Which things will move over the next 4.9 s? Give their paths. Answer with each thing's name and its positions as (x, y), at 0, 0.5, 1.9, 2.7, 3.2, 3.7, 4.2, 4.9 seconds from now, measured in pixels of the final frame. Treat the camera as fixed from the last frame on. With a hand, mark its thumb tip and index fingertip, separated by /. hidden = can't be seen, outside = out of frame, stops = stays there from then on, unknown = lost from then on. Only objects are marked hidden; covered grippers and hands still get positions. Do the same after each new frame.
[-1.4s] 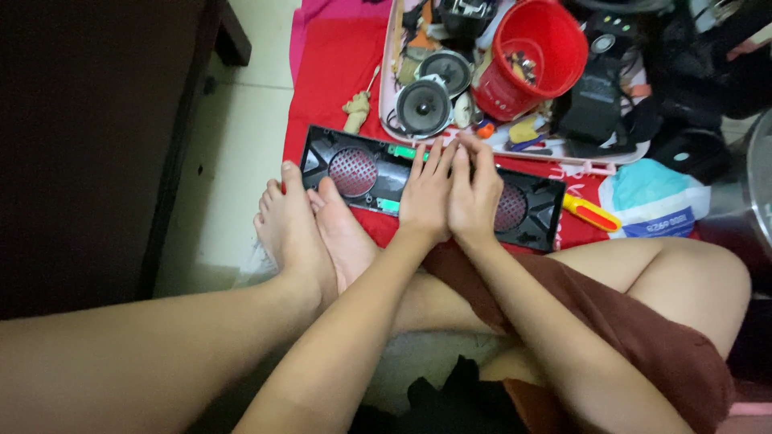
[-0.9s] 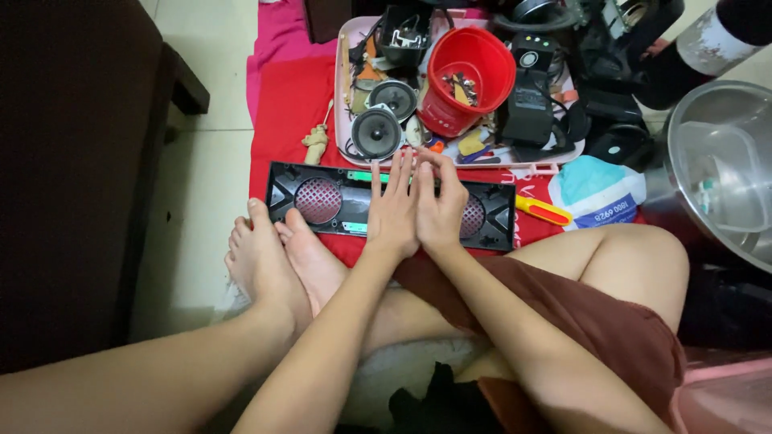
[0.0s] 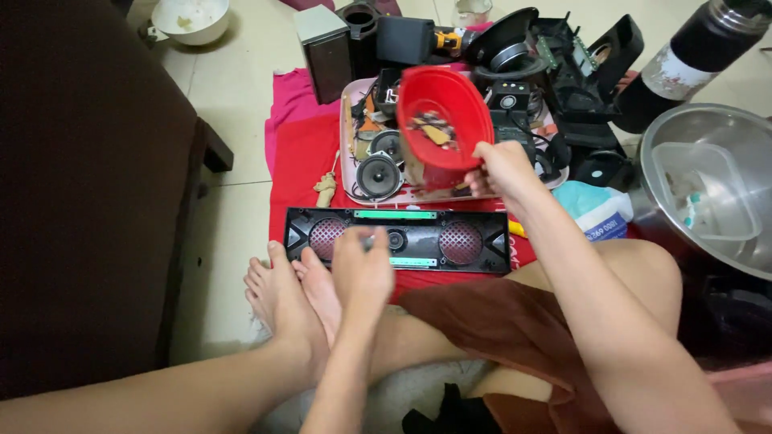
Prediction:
red plastic tub of screws: (442, 127) (476, 200) (427, 255) (440, 264) stops
left hand: (380, 232)/(374, 237) (387, 254)/(393, 261) (394, 252)/(395, 259) (410, 260)/(403, 266) (415, 266)/(405, 268) (407, 264)/(403, 269) stops
right hand: (473, 154)/(479, 161) (523, 248)/(520, 265) (477, 272)/(493, 275) (446, 260)/(445, 233) (435, 258)/(435, 252) (441, 252)/(444, 249) (453, 292)/(454, 284) (431, 265)/(437, 265)

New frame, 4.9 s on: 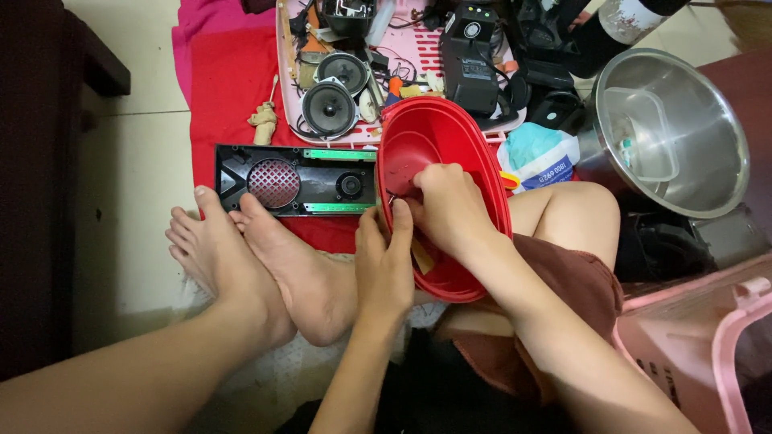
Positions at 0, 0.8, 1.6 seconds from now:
red plastic tub of screws: (440, 195) (431, 195) (415, 196)
left hand: (405, 194)/(386, 204) (397, 193)/(378, 206) (380, 191)/(368, 205)
right hand: (412, 202)/(417, 202) (421, 196)/(423, 197) (443, 211)/(423, 198)

